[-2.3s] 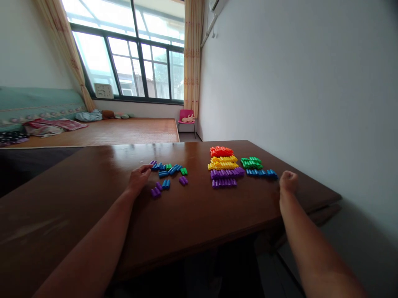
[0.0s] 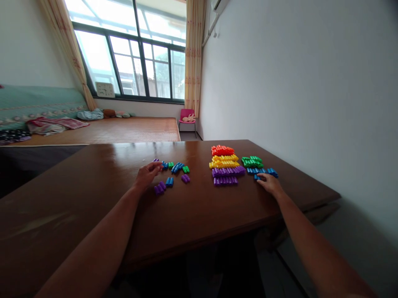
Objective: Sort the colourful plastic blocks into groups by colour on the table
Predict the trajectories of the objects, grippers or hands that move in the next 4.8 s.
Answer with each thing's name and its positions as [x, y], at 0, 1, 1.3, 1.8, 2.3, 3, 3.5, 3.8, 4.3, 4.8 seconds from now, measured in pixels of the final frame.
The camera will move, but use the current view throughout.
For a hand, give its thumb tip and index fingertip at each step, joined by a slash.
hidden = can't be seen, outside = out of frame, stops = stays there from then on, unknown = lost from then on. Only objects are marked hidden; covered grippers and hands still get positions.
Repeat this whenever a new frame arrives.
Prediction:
blue plastic block: [175, 170] [178, 171] [175, 170] [181, 164] [269, 181] [264, 179] stops
green plastic block: [186, 170] [186, 170] [186, 170] [186, 170] [186, 170] [184, 172] [218, 153] [250, 155] hidden hidden
left hand: [164, 166]/[163, 164] [169, 171]/[172, 173] [175, 176]/[176, 170] [169, 168]/[170, 168] [161, 164]/[162, 164] [175, 183]/[178, 181] [175, 182]/[177, 179] [175, 180]/[177, 178] [175, 179]/[177, 177] [158, 166]/[162, 166]
right hand: [258, 180]/[258, 178] [178, 172]/[176, 170] [179, 166]/[175, 168] [184, 168]/[181, 159] [271, 184]/[272, 179] [188, 174]/[180, 174] [217, 156]/[217, 153] [250, 157]/[252, 156] [241, 150]/[244, 151] [179, 166]/[173, 166]

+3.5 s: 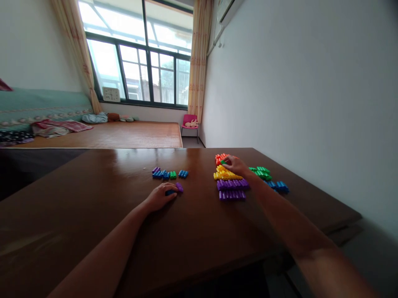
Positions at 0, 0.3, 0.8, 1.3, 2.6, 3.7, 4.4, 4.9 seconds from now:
green plastic block: [224, 163] [257, 166] hidden hidden hidden hidden hidden hidden
green plastic block: [173, 175] [173, 175] [173, 175] [173, 175] [263, 168] hidden hidden hidden
blue plastic block: [183, 174] [183, 174] [183, 174] [183, 174] [183, 174] [186, 180] [283, 187] [279, 189]
left hand: [177, 195]/[180, 192] [178, 192]/[179, 190] [178, 192]/[179, 189] [160, 176]/[164, 176] [166, 177]/[166, 179] stops
right hand: [223, 166]/[223, 163] [257, 168]/[260, 167] [248, 161]/[251, 161] [182, 177]/[175, 176] [265, 171]/[259, 165] [186, 185]/[183, 178] [279, 185]/[286, 186] [257, 180]/[266, 178]

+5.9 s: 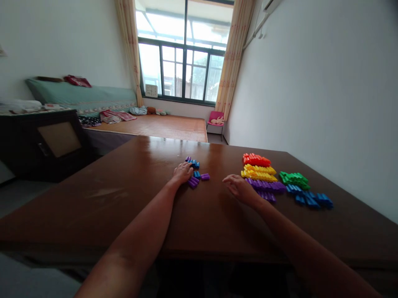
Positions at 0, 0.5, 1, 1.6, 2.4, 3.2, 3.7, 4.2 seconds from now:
blue plastic block: [196, 164] [196, 163] [238, 167] [329, 208] stops
blue plastic block: [191, 162] [191, 162] [191, 162] [191, 162] [199, 167] [205, 175] [206, 167] [296, 179]
purple plastic block: [188, 159] [188, 159] [188, 159] [188, 159] hidden [196, 168] stops
right hand: [228, 185]/[223, 183] [196, 168]/[196, 161] [234, 171]/[235, 163] [329, 209]/[329, 206] [228, 181]/[222, 176] [206, 176]/[204, 172] [206, 170]/[207, 166] [295, 182]/[294, 177]

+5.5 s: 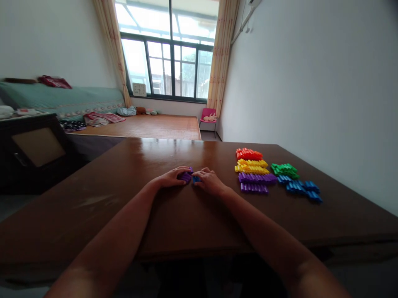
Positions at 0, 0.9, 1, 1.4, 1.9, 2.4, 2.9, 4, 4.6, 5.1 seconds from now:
blue plastic block: [196, 179] [303, 184] hidden hidden hidden hidden hidden hidden hidden hidden
purple plastic block: [203, 177] [203, 177] [203, 177] [204, 179] [204, 184] [244, 186] [244, 187] [244, 187] hidden hidden
purple plastic block: [185, 177] [186, 173] [188, 175] [186, 177] [187, 179] [187, 179] [187, 179] [191, 176] [260, 183] hidden
left hand: [186, 184]/[192, 172] [192, 180]/[190, 168] [193, 181]/[191, 168] [186, 182]/[192, 169] [190, 184]/[193, 175] [186, 184]/[190, 174] [185, 174]/[185, 170] [186, 180]/[188, 170] [191, 176]/[193, 172] [196, 182]/[201, 180]
right hand: [196, 183]/[192, 175] [297, 180]/[293, 173] [278, 175]/[274, 170] [211, 184]/[200, 178] [205, 189]/[204, 182] [250, 187]/[250, 182] [201, 176]/[194, 174] [191, 181]/[189, 172] [262, 187]/[258, 179] [227, 181]/[223, 177]

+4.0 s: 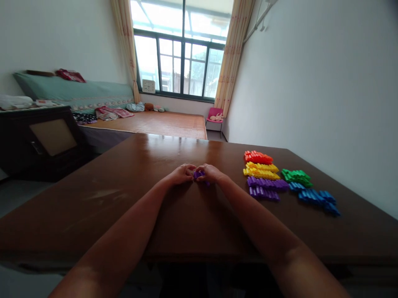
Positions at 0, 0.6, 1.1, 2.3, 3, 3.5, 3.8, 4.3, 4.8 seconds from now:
purple plastic block: [198, 175] [271, 188] hidden hidden hidden hidden hidden hidden hidden
small purple plastic block: [204, 177] [204, 177] [207, 182] [276, 183] hidden hidden hidden hidden hidden
group of purple blocks: [266, 187] [266, 187] [266, 187] [266, 187] [266, 187] [266, 187] [273, 185] [257, 185] [204, 173]
group of blue blocks: [314, 196] [314, 196] [314, 196] [314, 196] [314, 196] [314, 196] [309, 189] [267, 176] [211, 171]
group of yellow blocks: [262, 171] [262, 171] [262, 171] [262, 171] [262, 171] [262, 171] [262, 171] [248, 165] [255, 164]
left hand: [193, 179]/[196, 169] [199, 176]/[201, 172] [204, 182]/[209, 180] [208, 182]/[207, 182] [199, 173]/[199, 172] [215, 176]/[212, 167] [266, 203]/[268, 180] [252, 194]/[255, 181] [205, 182]/[208, 170]
right hand: [198, 180]/[196, 172] [273, 193]/[268, 184] [236, 184]/[232, 179] [274, 181]/[278, 184] [291, 183]/[284, 185] [337, 186]/[327, 187] [307, 184]/[303, 183] [261, 177]/[260, 174] [212, 166]/[211, 164]

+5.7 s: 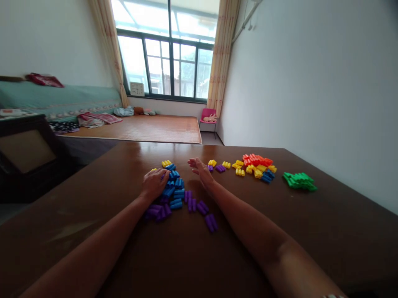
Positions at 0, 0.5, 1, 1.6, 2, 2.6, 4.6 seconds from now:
group of purple blocks: [159, 204] [154, 194] stops
group of yellow blocks: [252, 170] [252, 170] [252, 170] [252, 170] [252, 170] [245, 182] [196, 176]
group of orange blocks: [257, 161] [257, 161] [240, 166] [217, 174] [189, 178] [189, 176] [182, 178]
group of green blocks: [300, 181] [300, 181] [300, 181] [300, 181] [300, 181] [300, 181] [283, 177]
left hand: [169, 172]/[169, 175] [208, 187]/[210, 182] [229, 225]/[237, 213] [222, 215]/[225, 202] [205, 198]/[208, 191] [211, 201]/[215, 189] [213, 208]/[218, 201]
right hand: [197, 158]/[188, 160] [270, 148]/[266, 149] unknown

